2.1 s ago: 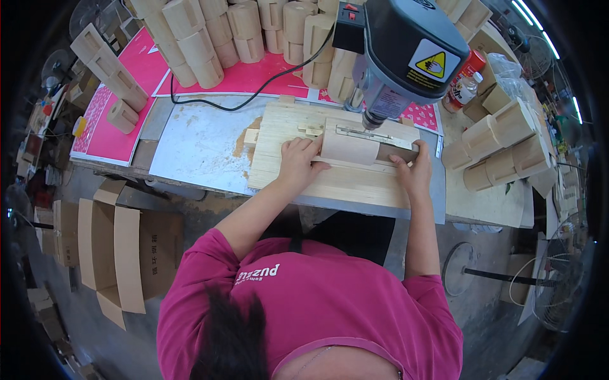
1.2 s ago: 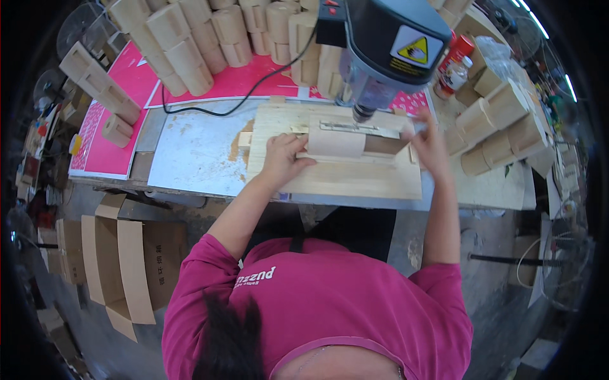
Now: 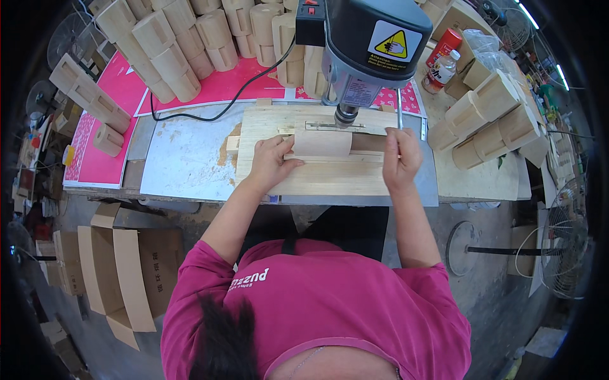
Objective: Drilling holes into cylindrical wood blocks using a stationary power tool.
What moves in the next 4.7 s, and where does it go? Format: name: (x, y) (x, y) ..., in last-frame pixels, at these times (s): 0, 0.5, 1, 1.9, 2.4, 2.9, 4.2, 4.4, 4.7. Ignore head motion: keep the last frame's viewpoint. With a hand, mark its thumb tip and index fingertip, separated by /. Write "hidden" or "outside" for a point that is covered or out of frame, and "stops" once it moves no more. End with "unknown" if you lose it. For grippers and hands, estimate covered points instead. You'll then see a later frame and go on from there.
slotted wooden cylinder: (323, 139) (346, 137) (343, 142) (344, 139) (241, 194) (278, 170) (345, 141) (334, 137) (325, 135)
wooden jig with metal guide: (368, 142) (391, 144) (375, 147) (385, 144) (368, 214) (378, 178) (387, 147) (377, 142) (367, 141)
drill press lever with red knob: (401, 136) (435, 35) (399, 139) (431, 31) (431, 31) (431, 31) hidden hidden hidden
left hand: (300, 164)/(297, 146) (321, 162)/(319, 138) (320, 167)/(319, 142) (326, 164)/(322, 144) (223, 178)/(225, 178) (253, 150)/(253, 167) (321, 171)/(316, 142) (312, 164)/(307, 134) (301, 164)/(301, 140)
right hand: (393, 132)/(392, 130) (429, 19)/(430, 33) (388, 140)/(386, 132) (394, 124)/(395, 106) (376, 195)/(377, 193) (399, 185)/(401, 172) (390, 148)/(394, 137) (379, 139)/(384, 128) (373, 140)/(378, 126)

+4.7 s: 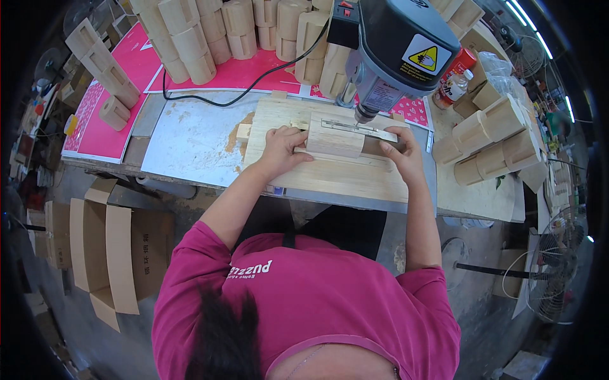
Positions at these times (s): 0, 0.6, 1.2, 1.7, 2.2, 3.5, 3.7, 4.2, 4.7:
slotted wooden cylinder: (336, 135) (334, 136) (334, 137) (353, 140) (355, 141) (335, 167) (273, 182) (266, 185) (324, 184)
wooden jig with metal guide: (376, 145) (380, 147) (376, 148) (397, 151) (397, 151) (380, 181) (383, 214) (367, 205) (369, 195)
drill press lever with red knob: hidden (454, 62) (410, 141) (457, 54) (435, 132) hidden hidden hidden hidden
left hand: (308, 161)/(312, 136) (309, 160)/(309, 139) (307, 161)/(308, 137) (323, 161)/(325, 138) (328, 162)/(330, 140) (311, 180)/(305, 167) (259, 181)/(258, 175) (244, 165)/(247, 177) (303, 169)/(304, 178)
right hand: (382, 145)/(388, 132) (452, 43)/(448, 39) (402, 141)/(400, 136) (452, 35)/(448, 44) (435, 127)/(425, 130) (391, 175)/(392, 164) (394, 192)/(392, 189) (393, 206)/(394, 192) (376, 197)/(378, 183)

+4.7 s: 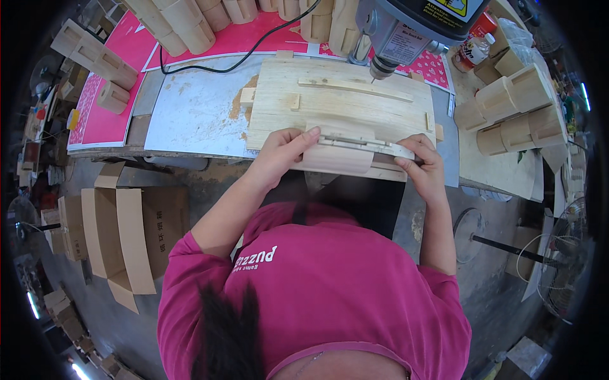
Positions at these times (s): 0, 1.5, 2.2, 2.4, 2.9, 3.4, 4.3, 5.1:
slotted wooden cylinder: (338, 148) (351, 98) (346, 100) (371, 101) (369, 101) (366, 101) (229, 119) (90, 87)
wooden jig with metal guide: (387, 161) (402, 110) (397, 108) (419, 112) (414, 111) (414, 112) (394, 152) (390, 156)
drill press lever with red knob: hidden (491, 30) (484, 35) (485, 13) (444, 103) (480, 73) hidden hidden
left hand: (313, 132)/(315, 142) (323, 123)/(322, 95) (325, 124)/(323, 97) (343, 124)/(342, 97) (344, 125)/(343, 99) (342, 126)/(341, 98) (227, 139)/(217, 112) (98, 83)/(89, 85)
right hand: (395, 163)/(397, 148) (487, 39)/(481, 41) (484, 49)/(476, 53) outside (436, 98)/(431, 94) (479, 58)/(470, 61) (422, 158)/(427, 148) (422, 167)/(426, 158)

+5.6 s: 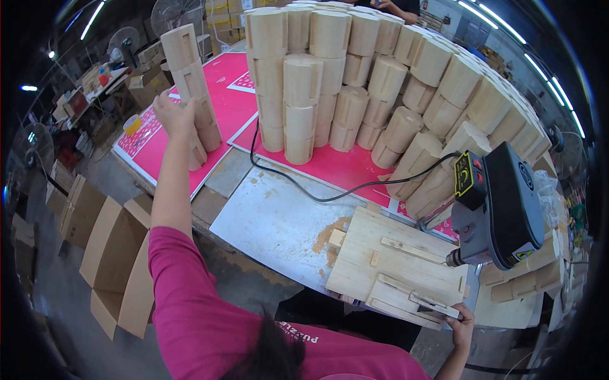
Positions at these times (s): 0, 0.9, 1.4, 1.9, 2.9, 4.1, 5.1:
wooden jig with metal guide: (424, 306) (422, 308) (433, 294) (433, 297) (443, 273) (443, 273) (456, 277)
drill press lever with red knob: hidden (529, 193) (529, 193) (529, 193) hidden (473, 271) (508, 259)
slotted wooden cylinder: (267, 33) (289, 32) (382, 279) (389, 290) (411, 257) (413, 260) (425, 264)
left hand: (194, 102)/(169, 94) (299, 46)/(270, 25) (381, 270)/(386, 246) (396, 278)/(394, 265) (385, 276)/(393, 251) (384, 275)/(391, 254) (399, 279)/(405, 259)
right hand: (446, 321)/(450, 311) (441, 319)/(445, 312) (446, 299)/(451, 289) (444, 298)/(448, 290) (445, 275)/(452, 271) (471, 279)/(472, 270) (516, 260)/(509, 267)

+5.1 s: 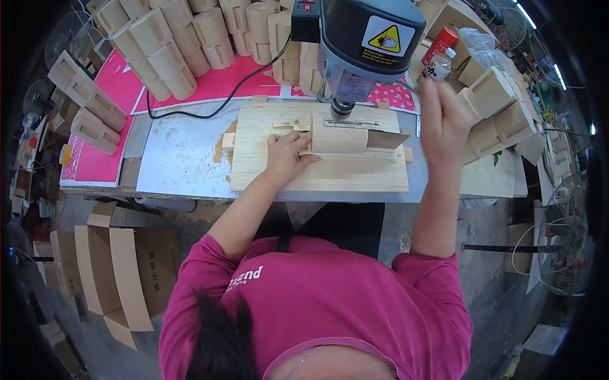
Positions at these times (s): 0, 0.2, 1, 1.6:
wooden jig with metal guide: (384, 140) (380, 138) (373, 142) (359, 174)
drill press lever with red knob: (428, 93) (403, 124) (400, 27) (379, 14)
slotted wooden cylinder: (340, 135) (340, 134) (329, 137) (259, 151)
left hand: (317, 159)/(314, 136) (316, 159)/(314, 136) (312, 158)/(304, 144) (245, 159)/(248, 140)
right hand: (426, 82)/(425, 96) (398, 125)/(393, 125) (404, 19)/(404, 19) (364, 163)/(365, 151)

